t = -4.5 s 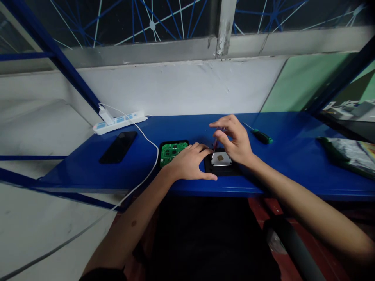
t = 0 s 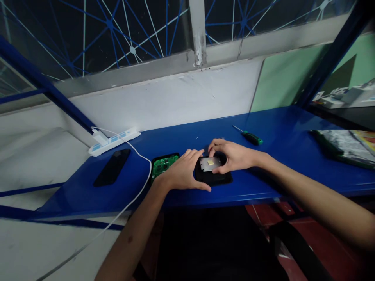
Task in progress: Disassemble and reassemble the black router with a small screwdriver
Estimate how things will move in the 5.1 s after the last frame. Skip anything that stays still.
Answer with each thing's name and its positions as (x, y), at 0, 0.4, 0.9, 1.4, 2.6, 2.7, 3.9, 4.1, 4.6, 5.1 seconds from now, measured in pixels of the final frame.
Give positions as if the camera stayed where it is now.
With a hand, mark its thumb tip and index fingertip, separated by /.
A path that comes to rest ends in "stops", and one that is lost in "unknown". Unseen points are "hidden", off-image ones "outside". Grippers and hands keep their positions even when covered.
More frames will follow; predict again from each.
silver metal plate with yellow pad: (210, 163) (208, 151) (205, 145) (204, 145) (204, 146) (204, 147) (205, 150) (206, 149) (204, 147) (203, 146)
left hand: (211, 193)/(205, 152) (206, 162)/(204, 145) (204, 154)/(202, 137) (202, 154)/(199, 137) (202, 155)/(199, 139) (202, 155)/(199, 140) (212, 161)/(207, 141) (208, 158)/(204, 141) (202, 154)/(199, 140) (202, 154)/(197, 140)
right hand: (214, 173)/(211, 160) (211, 159)/(209, 144) (211, 156)/(207, 137) (210, 154)/(208, 137) (210, 155)/(207, 138) (210, 156)/(207, 138) (206, 162)/(205, 145) (208, 157)/(206, 142) (210, 154)/(206, 138) (209, 154)/(206, 137)

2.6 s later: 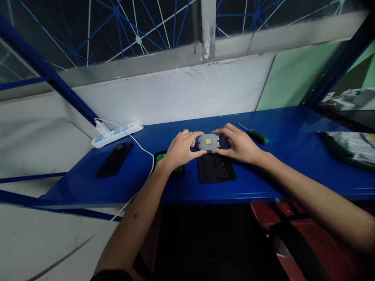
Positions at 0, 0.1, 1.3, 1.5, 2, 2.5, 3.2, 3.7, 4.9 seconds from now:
left hand: (205, 151)/(203, 136) (206, 151)/(204, 136) (217, 157)/(212, 138) (213, 155)/(209, 137) (206, 151)/(204, 136) (206, 150)/(201, 136) (205, 151)/(202, 135) (205, 151)/(202, 135) (220, 159)/(214, 139)
right hand: (214, 151)/(212, 134) (214, 152)/(212, 135) (210, 158)/(210, 141) (212, 153)/(210, 138) (214, 151)/(211, 134) (214, 150)/(211, 133) (214, 151)/(210, 134) (214, 151)/(210, 134) (210, 161)/(210, 144)

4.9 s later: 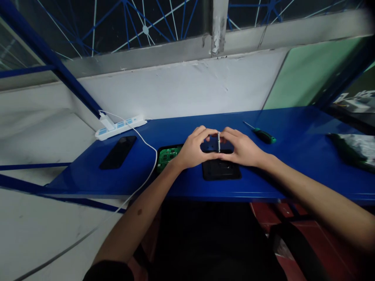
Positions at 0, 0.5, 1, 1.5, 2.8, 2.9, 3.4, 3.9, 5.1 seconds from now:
silver metal plate with yellow pad: (219, 143) (215, 141) (214, 140) (214, 139) (216, 149) (217, 152) (219, 161) stops
left hand: (225, 156)/(219, 136) (216, 150)/(213, 134) (211, 148)/(209, 134) (211, 148)/(209, 134) (216, 158)/(212, 145) (218, 162)/(213, 149) (220, 173)/(212, 159) (221, 169)/(214, 158) (206, 147)/(208, 147)
right hand: (214, 157)/(214, 141) (218, 150)/(216, 133) (219, 149)/(217, 132) (219, 149)/(216, 131) (224, 139)/(217, 135) (223, 137)/(219, 134) (222, 138)/(220, 134) (225, 134)/(226, 131) (240, 116)/(241, 110)

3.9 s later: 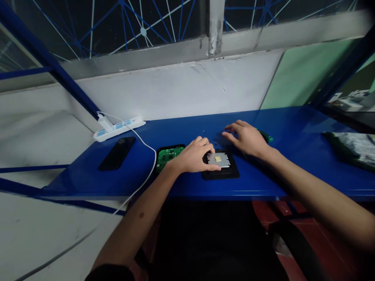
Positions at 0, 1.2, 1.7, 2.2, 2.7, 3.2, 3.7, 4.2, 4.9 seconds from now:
left hand: (220, 168)/(213, 157) (205, 147)/(207, 147) (203, 147)/(208, 147) (206, 149)/(210, 149) (217, 159)/(215, 152) (218, 160)/(216, 153) (218, 161)/(216, 154) (225, 168)/(224, 158) (224, 167)/(222, 155)
right hand: (223, 134)/(224, 131) (238, 116)/(239, 110) (230, 122)/(233, 118) (232, 119)/(236, 116) (237, 114)/(237, 114) (235, 117)/(235, 117) stops

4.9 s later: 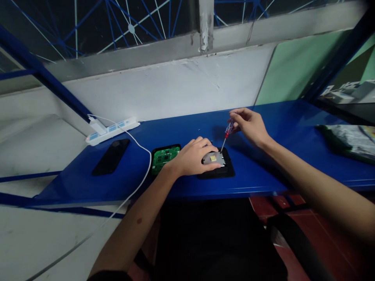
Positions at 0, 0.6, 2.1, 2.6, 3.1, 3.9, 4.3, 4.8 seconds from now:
left hand: (220, 165)/(218, 153) (219, 165)/(218, 153) (214, 152)/(212, 154) (213, 154)/(207, 155) (213, 154)/(207, 155) (212, 153)/(210, 149) (216, 164)/(213, 152) (217, 182)/(214, 153)
right hand: (229, 114)/(230, 115) (228, 115)/(229, 117) (231, 112)/(231, 112) (229, 114)/(229, 112) (228, 115)/(228, 113) (227, 121)/(226, 105) (226, 122)/(225, 110) (224, 125)/(223, 112)

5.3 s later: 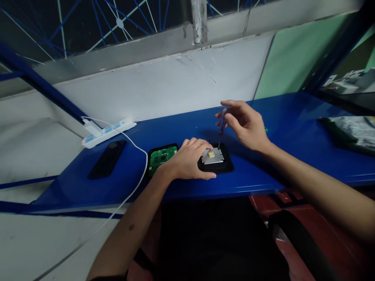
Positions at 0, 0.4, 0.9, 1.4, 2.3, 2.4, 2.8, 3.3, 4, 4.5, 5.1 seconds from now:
right hand: (227, 117)/(221, 105) (229, 115)/(221, 107) (226, 118)/(221, 108) (221, 122)/(219, 110) (223, 120)/(219, 105) (221, 121)/(218, 109) (224, 120)/(217, 108) (221, 123)/(216, 109) (220, 123)/(216, 107) (224, 120)/(216, 106) (222, 121)/(215, 111)

